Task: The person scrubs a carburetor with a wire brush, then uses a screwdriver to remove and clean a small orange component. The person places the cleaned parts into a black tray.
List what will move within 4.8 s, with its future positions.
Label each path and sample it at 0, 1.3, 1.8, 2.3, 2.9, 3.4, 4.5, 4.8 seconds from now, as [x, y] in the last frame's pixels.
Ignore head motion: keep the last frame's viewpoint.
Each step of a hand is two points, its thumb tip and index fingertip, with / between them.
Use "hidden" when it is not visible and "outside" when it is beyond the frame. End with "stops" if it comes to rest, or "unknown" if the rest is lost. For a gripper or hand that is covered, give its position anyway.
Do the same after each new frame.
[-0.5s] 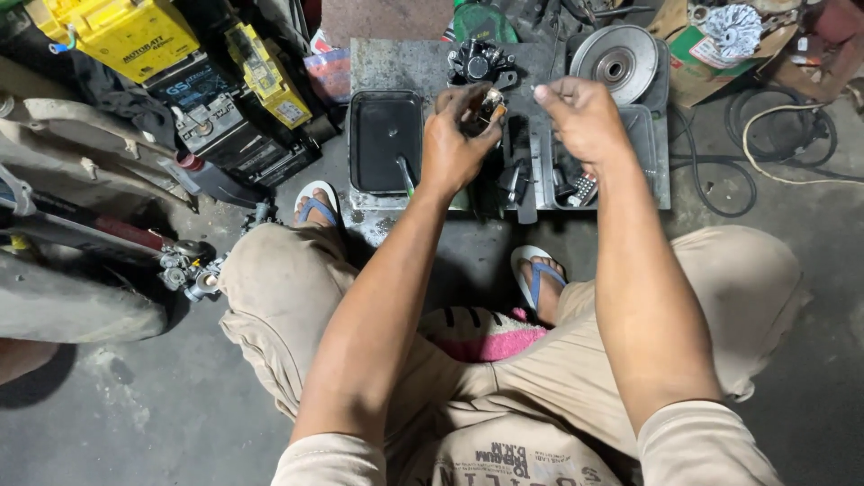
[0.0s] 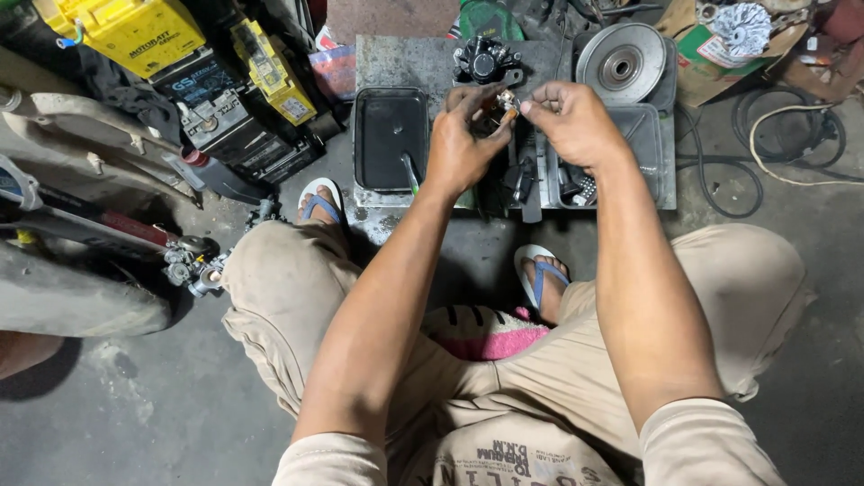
thin metal pin: [531, 104] hidden [535, 99] [531, 98] [526, 97] [526, 98] [513, 92] [517, 91]
left hand: [508, 126]/[502, 86] [500, 123]/[473, 75] [507, 116]/[474, 92] [509, 115]/[477, 90] [506, 118]/[476, 95] [505, 120]/[479, 99] [509, 123]/[474, 95] [505, 125]/[483, 90]
right hand: [528, 110]/[526, 113] [534, 89]/[534, 99] [525, 100]/[520, 91] [518, 98]/[514, 87] [515, 98]/[512, 89] [514, 97]/[510, 90] [500, 94]/[507, 99] [506, 91]/[506, 95]

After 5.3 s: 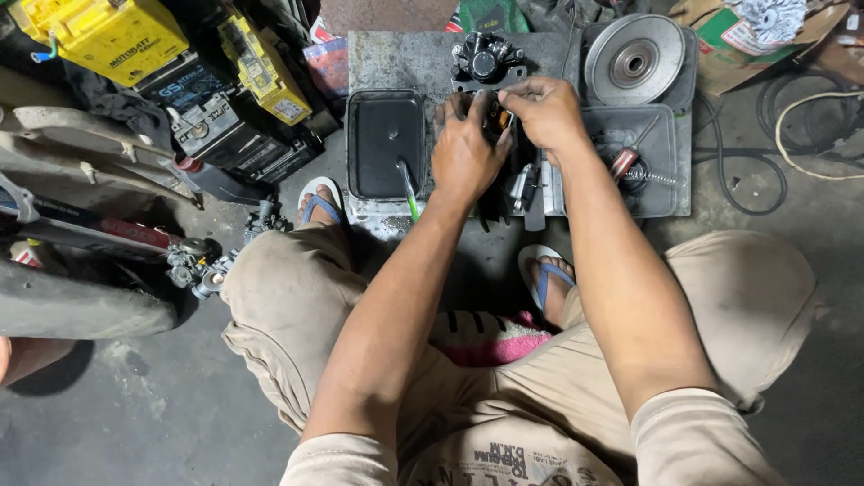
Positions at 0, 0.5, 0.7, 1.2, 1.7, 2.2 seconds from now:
thin metal pin: [518, 94] [531, 79] [541, 81] [532, 89] hidden hidden
left hand: [505, 134]/[485, 90] [512, 134]/[485, 92] [513, 139]/[476, 85] [512, 156]/[451, 96] [515, 154]/[463, 92] [515, 153]/[460, 94]
right hand: [505, 99]/[505, 98] [527, 91]/[522, 74] [519, 84]/[530, 82] [522, 97]/[518, 87] stops

